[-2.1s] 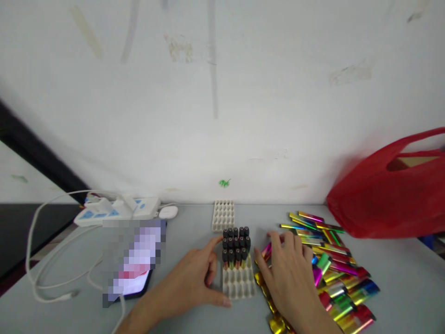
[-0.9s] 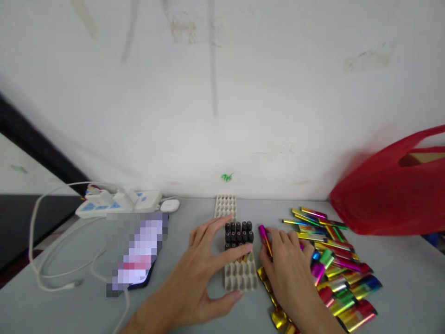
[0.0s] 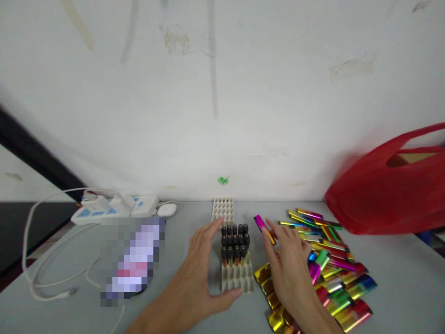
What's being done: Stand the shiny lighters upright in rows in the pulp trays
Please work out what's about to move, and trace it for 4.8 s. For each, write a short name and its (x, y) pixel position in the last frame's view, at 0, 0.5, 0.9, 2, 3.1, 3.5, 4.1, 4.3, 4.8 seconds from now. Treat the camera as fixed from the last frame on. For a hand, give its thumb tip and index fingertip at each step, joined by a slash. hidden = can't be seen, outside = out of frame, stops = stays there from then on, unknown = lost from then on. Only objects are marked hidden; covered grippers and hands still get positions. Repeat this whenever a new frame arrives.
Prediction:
magenta and gold lighter: (265, 229) (269, 225) (275, 227) (264, 264) (265, 273) (263, 274) (266, 269) (264, 272) (261, 266)
left hand: (230, 285)/(223, 221) (230, 304)/(222, 221) (231, 303)/(223, 222) (235, 311)/(224, 224) (238, 309)/(228, 227) stops
right hand: (268, 232)/(263, 221) (277, 219)/(264, 226) (274, 223)/(263, 232) (267, 245)/(259, 280) (257, 256)/(267, 291) (259, 252)/(266, 297) (261, 251)/(270, 289) (257, 255)/(269, 290) (262, 246)/(250, 274)

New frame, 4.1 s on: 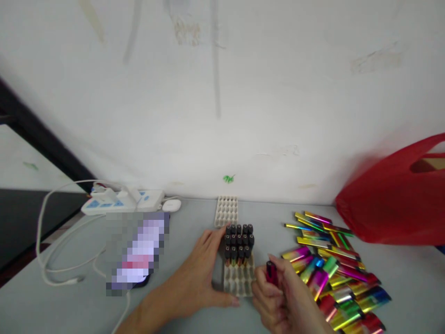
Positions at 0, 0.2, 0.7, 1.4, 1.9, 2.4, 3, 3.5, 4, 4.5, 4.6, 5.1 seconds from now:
magenta and gold lighter: (271, 275) (269, 278) (267, 270) (254, 261) (253, 258) stops
left hand: (239, 312)/(233, 229) (241, 311)/(233, 229) (239, 311)/(233, 227) (240, 311)/(234, 228) (239, 311)/(235, 229) (238, 309)/(233, 228) (238, 307)/(231, 226) (238, 311)/(230, 226) (238, 307)/(231, 226) (237, 306)/(230, 225) (235, 306)/(228, 222) (236, 298)/(230, 225)
right hand: (266, 255)/(274, 294) (262, 259)/(272, 296) (268, 250)/(254, 277) (250, 269)/(246, 257) (253, 262)/(254, 250) (268, 276)/(265, 264) (266, 277)/(268, 271) (262, 264)/(268, 270) (260, 261)/(259, 275) (279, 248)/(276, 288) (284, 243)/(283, 289) (280, 242)/(276, 281)

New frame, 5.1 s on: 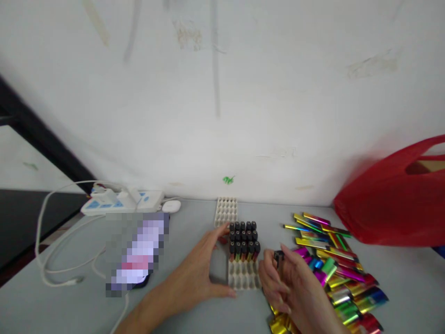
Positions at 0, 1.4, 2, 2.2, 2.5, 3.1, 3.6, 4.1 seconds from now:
silver and gold lighter: (279, 261) (272, 274) (273, 271) (273, 270) (272, 272) (277, 270) (266, 275) (251, 288)
right hand: (279, 243)/(275, 282) (269, 255)/(277, 297) (270, 252)/(276, 291) (270, 253)/(275, 292) (270, 253)/(275, 293) (270, 252)/(278, 290) (266, 254)/(254, 282) (243, 295)/(235, 284)

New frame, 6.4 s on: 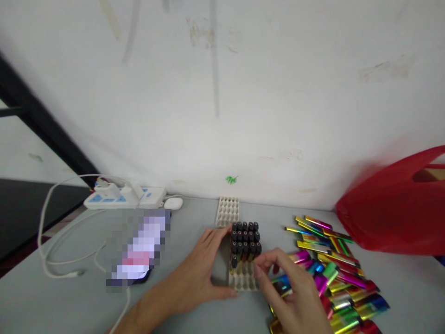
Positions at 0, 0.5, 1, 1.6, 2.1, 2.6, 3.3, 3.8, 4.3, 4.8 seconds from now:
blue and gold lighter: (281, 286) (279, 285) (278, 271) (271, 271) (270, 280) (268, 286) (256, 302) (254, 295) (266, 287) (268, 279)
right hand: (258, 268)/(256, 271) (274, 292)/(269, 283) (266, 272)/(273, 274) (271, 259)/(257, 254) (274, 260)/(260, 281) (265, 258)/(256, 296) (255, 286)/(229, 290) (252, 292)/(234, 304) (265, 262)/(263, 308) (262, 258)/(270, 297)

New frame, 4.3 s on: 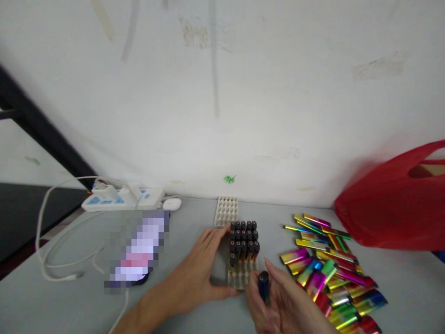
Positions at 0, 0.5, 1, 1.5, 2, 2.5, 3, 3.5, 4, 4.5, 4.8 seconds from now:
blue and gold lighter: (264, 286) (266, 278) (269, 276) (267, 279) (266, 280) (266, 278) (268, 279) (268, 277) (261, 285) (247, 270) (245, 270)
right hand: (263, 261)/(261, 307) (260, 257)/(268, 296) (264, 255)/(272, 295) (259, 257)/(267, 295) (253, 269)/(263, 298) (259, 257)/(265, 295) (258, 265)/(268, 296) (263, 255)/(265, 293) (251, 292)/(247, 290) (253, 275)/(242, 269) (254, 277)/(239, 267)

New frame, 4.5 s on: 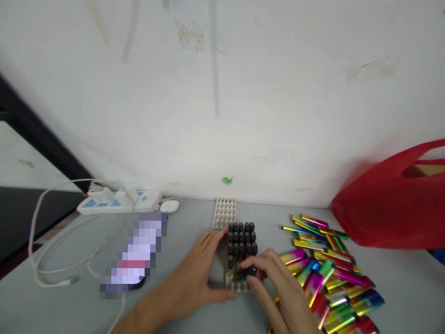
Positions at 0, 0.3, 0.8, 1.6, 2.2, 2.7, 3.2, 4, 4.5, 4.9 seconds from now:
blue and gold lighter: (245, 272) (243, 272) (241, 266) (247, 324) (256, 300) (263, 282) (247, 275) (243, 276) (242, 267) (237, 267)
right hand: (251, 277)/(240, 271) (252, 279)/(237, 269) (248, 279)/(235, 260) (250, 314)/(240, 319) outside (255, 279)/(254, 283) (246, 280)/(239, 269) (243, 284)/(236, 270) (244, 277)/(238, 260) (263, 263)/(258, 251)

